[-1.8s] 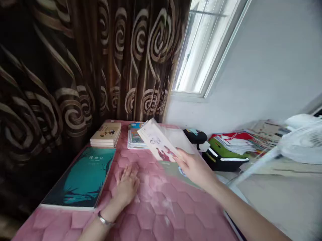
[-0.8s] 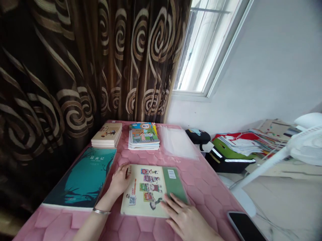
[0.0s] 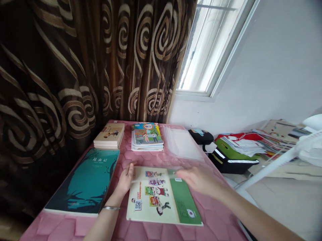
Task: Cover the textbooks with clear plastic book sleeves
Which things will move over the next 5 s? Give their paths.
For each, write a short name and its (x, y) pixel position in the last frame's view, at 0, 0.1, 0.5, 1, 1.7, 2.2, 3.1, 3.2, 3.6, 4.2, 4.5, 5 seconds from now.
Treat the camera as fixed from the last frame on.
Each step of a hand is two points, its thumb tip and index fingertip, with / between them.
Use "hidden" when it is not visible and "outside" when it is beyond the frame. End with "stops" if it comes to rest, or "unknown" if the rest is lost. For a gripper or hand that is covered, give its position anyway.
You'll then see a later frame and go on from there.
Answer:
clear plastic book sleeve: (160, 175) (159, 162) (154, 147) (155, 154) stops
left hand: (132, 164)/(135, 163) (129, 164)/(131, 161) (135, 173)/(137, 170) (135, 172)/(138, 167) (135, 171)/(137, 167) (135, 171)/(137, 167) (137, 164)/(139, 172) (142, 167)/(140, 173) (143, 169)/(140, 173) (144, 170)/(140, 174) (144, 170)/(140, 173) (141, 167)/(136, 174)
right hand: (181, 175)/(177, 181) (180, 156)/(176, 161) (165, 135)/(167, 137) (152, 159)/(149, 154) (154, 231)/(143, 191) (154, 229)/(144, 194) (164, 178)/(167, 185) (163, 177)/(167, 184) (168, 175)/(168, 180) (162, 180)/(158, 175) (162, 180)/(158, 176) (160, 183)/(156, 180)

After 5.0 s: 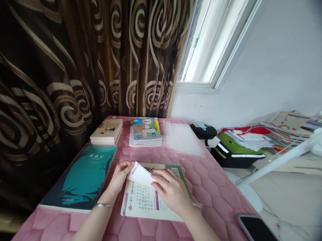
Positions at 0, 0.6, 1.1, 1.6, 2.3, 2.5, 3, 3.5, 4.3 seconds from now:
clear plastic book sleeve: (151, 151) (151, 151) (151, 151) (151, 151) (152, 151) (153, 147) (152, 150) (153, 150) (157, 160)
left hand: (136, 164)/(131, 171) (136, 164)/(132, 171) (134, 162)/(131, 167) (131, 162)/(131, 164) (132, 157)/(129, 156) (135, 151)/(131, 150) (135, 157)/(130, 154) (134, 161)/(132, 155) (136, 162)/(135, 157)
right hand: (154, 181)/(150, 177) (151, 188)/(151, 191) (159, 173)/(154, 173) (140, 182)/(138, 172) (142, 182)/(138, 174) (142, 182)/(138, 175) (143, 182)/(138, 174) (142, 182)/(138, 173) (142, 178)/(139, 170)

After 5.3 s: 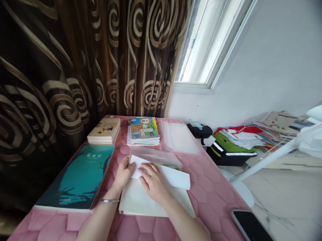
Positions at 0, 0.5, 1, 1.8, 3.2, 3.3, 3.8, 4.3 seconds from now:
clear plastic book sleeve: (154, 158) (154, 153) (154, 150) (154, 150) (152, 148) stops
right hand: (142, 176)/(137, 169) (167, 161)/(176, 152) (173, 159)/(178, 151) (175, 159)/(177, 159) unknown

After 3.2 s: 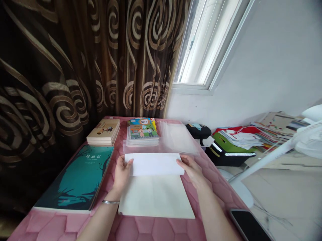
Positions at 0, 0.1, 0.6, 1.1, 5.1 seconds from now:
green and cream textbook: (155, 185) (155, 185) (154, 184) (154, 183) (156, 178)

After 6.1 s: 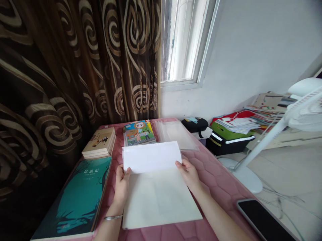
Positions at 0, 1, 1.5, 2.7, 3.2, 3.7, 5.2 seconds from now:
green and cream textbook: (156, 183) (156, 183) (157, 182) (154, 186) (157, 205) (157, 204) (156, 198)
clear plastic book sleeve: (151, 149) (150, 149) (150, 150) hidden (152, 170) stops
left hand: (129, 167)/(127, 166) (131, 167)/(127, 163) (131, 168)/(127, 164) (161, 233)/(163, 215) outside (151, 183)/(149, 171) (150, 171)/(149, 159)

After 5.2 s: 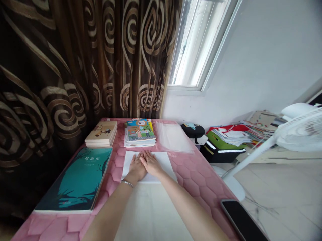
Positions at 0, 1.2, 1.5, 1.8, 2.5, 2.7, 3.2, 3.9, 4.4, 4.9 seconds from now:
left hand: (148, 165)/(147, 154) (149, 163)/(147, 153) (148, 163)/(147, 154) (136, 160)/(133, 151) (150, 163)/(145, 153) (149, 165)/(147, 154) (132, 161)/(128, 153) (139, 180)/(138, 170) (139, 179)/(139, 173) (140, 180)/(139, 170)
right hand: (141, 158)/(143, 152) (155, 159)/(159, 153) (142, 158)/(144, 153) (160, 159)/(163, 153) (157, 159)/(160, 153) (142, 159)/(143, 153) (161, 159)/(164, 153) (125, 160)/(133, 155) (125, 162)/(129, 156) (125, 152)/(130, 152)

